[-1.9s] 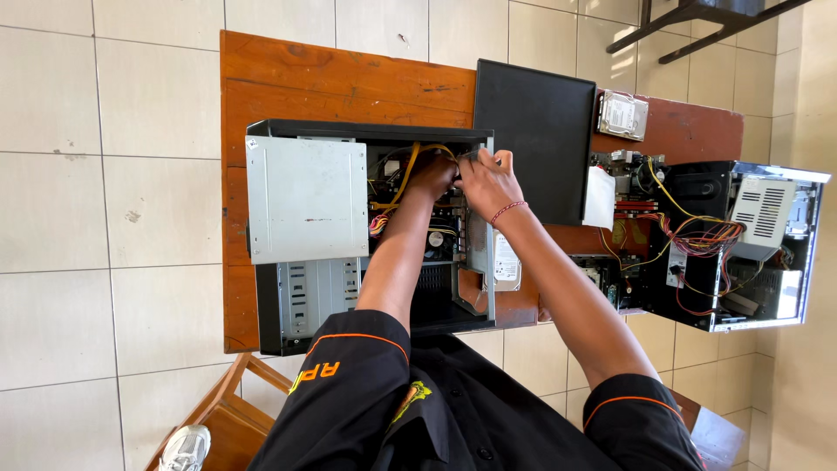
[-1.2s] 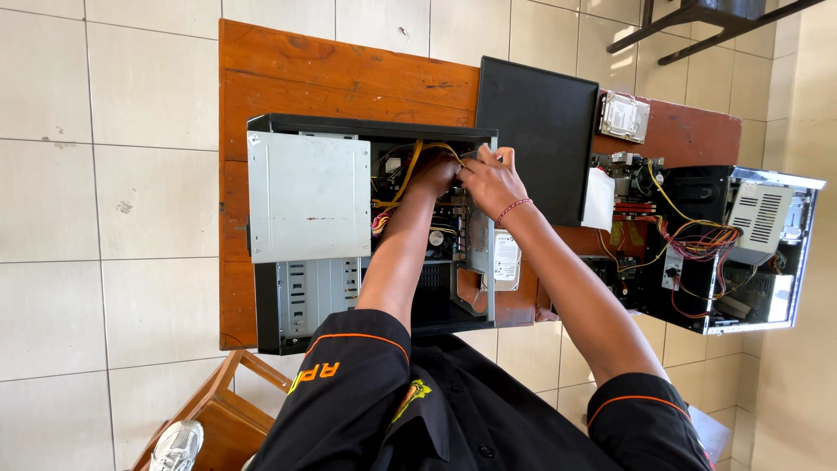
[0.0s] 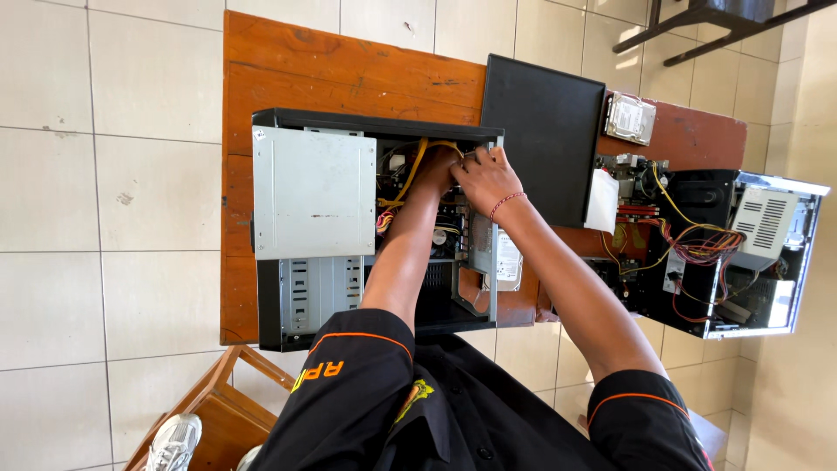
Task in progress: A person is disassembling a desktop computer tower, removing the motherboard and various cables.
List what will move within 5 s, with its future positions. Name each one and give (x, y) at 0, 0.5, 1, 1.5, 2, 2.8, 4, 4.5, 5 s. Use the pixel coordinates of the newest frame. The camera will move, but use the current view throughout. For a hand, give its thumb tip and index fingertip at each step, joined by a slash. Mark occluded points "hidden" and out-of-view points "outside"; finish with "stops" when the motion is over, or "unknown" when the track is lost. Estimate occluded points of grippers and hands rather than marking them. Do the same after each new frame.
left hand: (457, 175)/(452, 165) (462, 164)/(454, 161) (456, 168)/(453, 157) (452, 172)/(456, 154) (451, 175)/(451, 159) (456, 170)/(455, 157) (459, 161)/(452, 149) (459, 163)/(453, 166) (471, 161)/(466, 152)
right hand: (469, 180)/(458, 168) (469, 178)/(463, 168) (467, 178)/(458, 167) (467, 174)/(463, 171) (463, 175)/(461, 169) (456, 181)/(455, 158) (471, 177)/(456, 158) (466, 199)/(466, 186) (584, 175)/(574, 191)

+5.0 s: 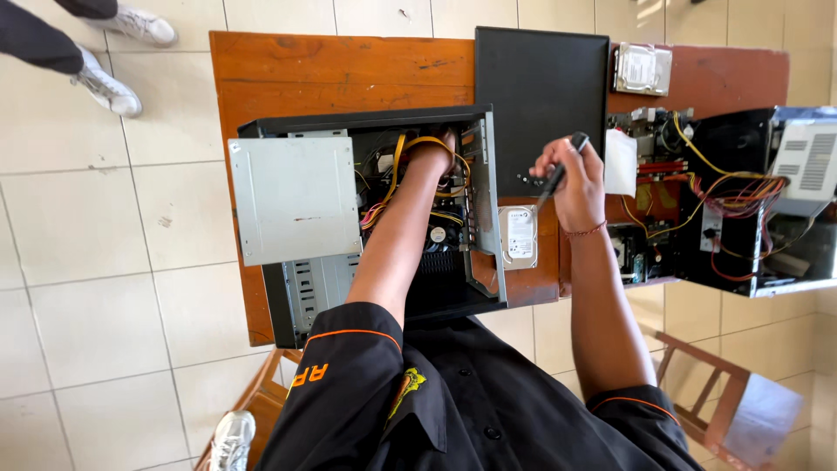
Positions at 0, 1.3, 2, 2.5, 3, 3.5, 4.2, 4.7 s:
black-handled screwdriver: (560, 170) hidden hidden hidden hidden hidden hidden (476, 178)
left hand: (452, 144)/(448, 136) (458, 164)/(456, 139) (452, 141)/(438, 137) (446, 135)/(434, 137) (441, 136)/(434, 140) (436, 131)/(430, 133) (445, 142)/(435, 139) (451, 158)/(442, 139)
right hand: (563, 142)/(555, 161) (463, 181)/(465, 162) (446, 169)/(450, 161) (449, 166)/(449, 159) (446, 164)/(448, 155) (448, 162)/(448, 156) (440, 161)/(443, 157) (462, 173)/(465, 178)

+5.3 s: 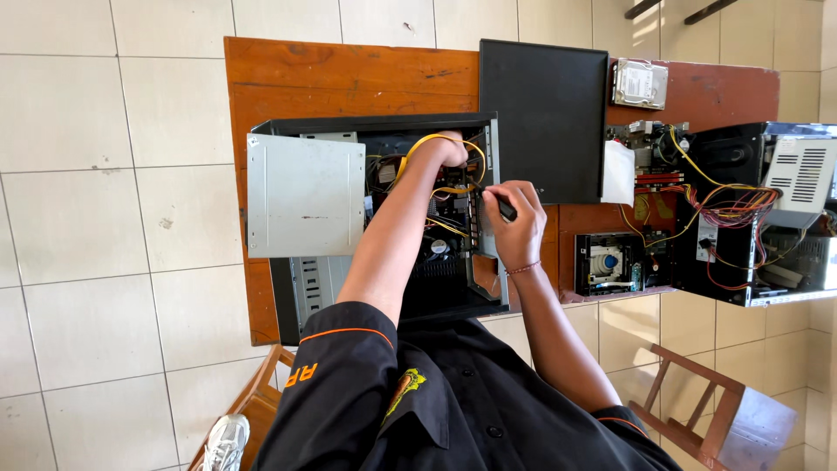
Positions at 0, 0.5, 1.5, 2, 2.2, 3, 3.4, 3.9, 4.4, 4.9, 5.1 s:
black-handled screwdriver: (501, 205) (482, 209) (475, 211) stops
right hand: (488, 191)/(489, 191) (471, 197)/(474, 195) (466, 201)/(468, 198) (464, 203)/(475, 199) (463, 204)/(475, 197) (476, 209)/(484, 203) (475, 210)/(481, 204) (474, 209)/(481, 204) (472, 211)/(475, 202) stops

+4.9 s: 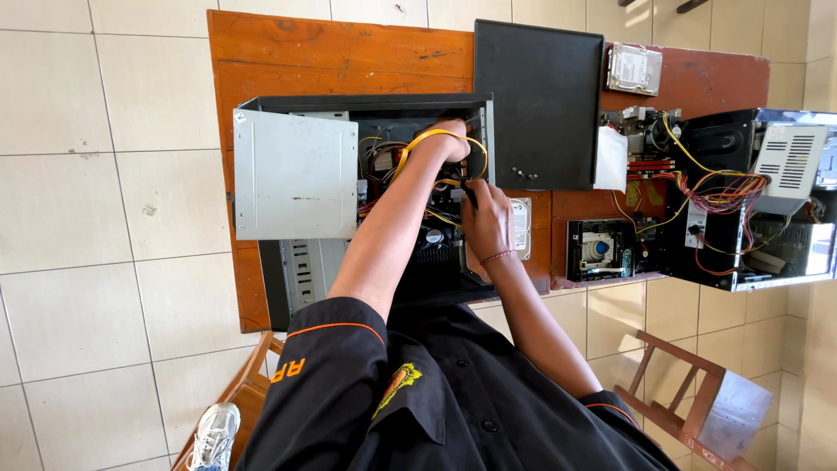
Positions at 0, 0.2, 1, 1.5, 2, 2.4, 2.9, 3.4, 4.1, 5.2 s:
black-handled screwdriver: (468, 192) (470, 192) (468, 194) (470, 192) (488, 190) (515, 197) (492, 182) (507, 172) (519, 178) (535, 171)
motherboard with CPU fan: (441, 205) (441, 205) (441, 205) (441, 205) (441, 205) (441, 205) (439, 198) (440, 193) (455, 194) (464, 199)
yellow SATA cable: (433, 132) (433, 132) (433, 132) (433, 132) (433, 132) (433, 132) (426, 131) (423, 135) (431, 126) (441, 108)
left hand: (458, 145)/(459, 144) (458, 146)/(458, 146) (460, 146)/(459, 145) (459, 147)/(459, 146) (461, 148)/(461, 148) (458, 147)/(462, 144) (471, 148)/(469, 144) (477, 137)/(466, 134) (486, 119)/(479, 126) (425, 253)/(427, 244)
right hand: (468, 197)/(468, 185) (468, 196)/(469, 185) (464, 193)/(470, 188) (463, 190)/(470, 187) (489, 191)/(486, 181) (503, 208)/(497, 202) (478, 189)/(484, 178) (481, 185)/(494, 186) (482, 191)/(510, 189) (495, 185)/(519, 182)

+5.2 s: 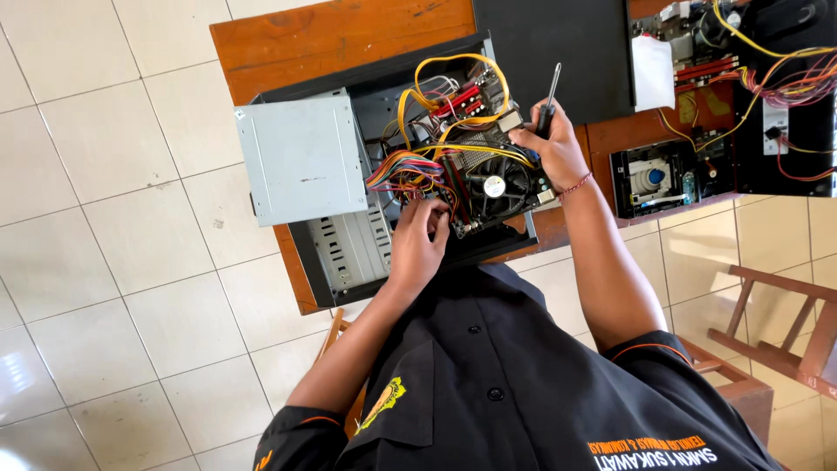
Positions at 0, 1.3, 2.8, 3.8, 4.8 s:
black-handled screwdriver: (548, 107) (540, 91) (528, 102) (525, 109) (537, 87)
motherboard with CPU fan: (477, 154) (481, 147) (474, 137) (479, 139) (492, 139)
left hand: (441, 215)/(443, 206) (541, 154)/(519, 153) (509, 162)/(498, 163) (516, 171)/(508, 173) (495, 160)/(496, 156)
right hand: (507, 133)/(532, 124) (511, 123)/(526, 111) (514, 131)/(522, 119) (509, 136)/(522, 123) (512, 120)/(534, 104)

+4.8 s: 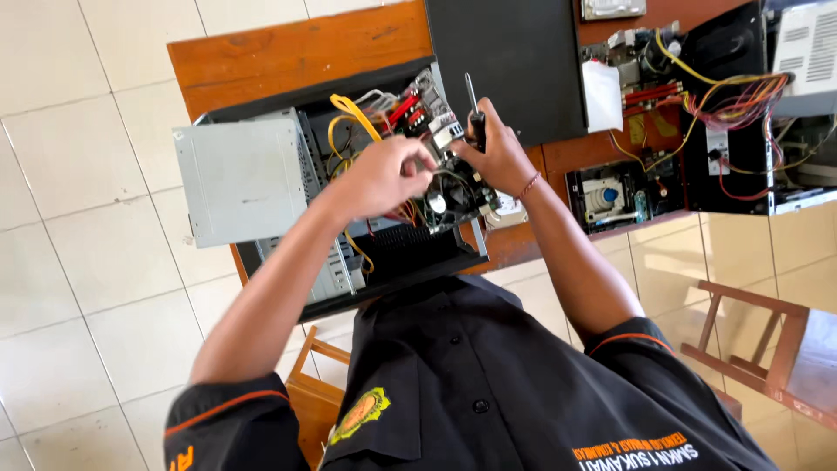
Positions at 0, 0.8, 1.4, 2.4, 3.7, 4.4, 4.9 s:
black-handled screwdriver: (475, 115) (493, 121) (493, 134) (491, 146) (490, 140) (488, 147) (490, 149)
left hand: (428, 185)/(431, 181) (369, 102)/(375, 87) (389, 125)/(389, 123) (399, 132)/(397, 125) (369, 125)/(376, 108) (394, 125)/(392, 122) (404, 129)/(401, 125)
right hand: (452, 146)/(473, 131) (461, 149)/(481, 142) (462, 156)/(484, 152) (463, 164)/(484, 162) (464, 159)/(483, 158) (463, 163)/(483, 160) (464, 164)/(484, 165)

